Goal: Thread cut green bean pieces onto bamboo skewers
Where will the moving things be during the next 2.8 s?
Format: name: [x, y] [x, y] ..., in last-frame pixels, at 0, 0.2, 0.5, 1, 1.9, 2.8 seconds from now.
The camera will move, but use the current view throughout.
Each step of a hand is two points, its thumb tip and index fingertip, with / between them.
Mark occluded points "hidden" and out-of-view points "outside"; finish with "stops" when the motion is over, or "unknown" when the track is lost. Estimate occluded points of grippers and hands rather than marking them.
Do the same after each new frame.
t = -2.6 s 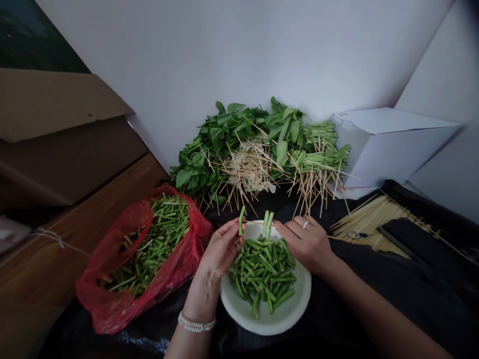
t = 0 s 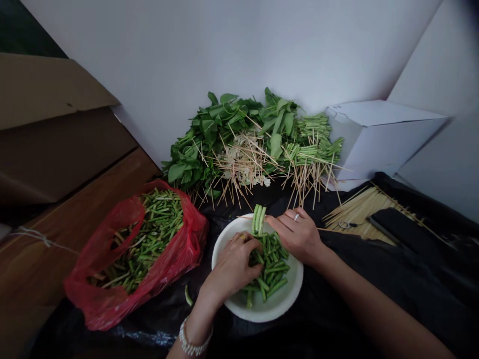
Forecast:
cut green bean piece: hidden hidden [245, 232] [237, 220] [239, 218] [256, 211]
left hand: [260, 265]/[264, 254] [261, 246]/[263, 244] [241, 220]/[244, 222] [238, 223]/[236, 212] [239, 223]/[237, 221] [261, 250]/[270, 245]

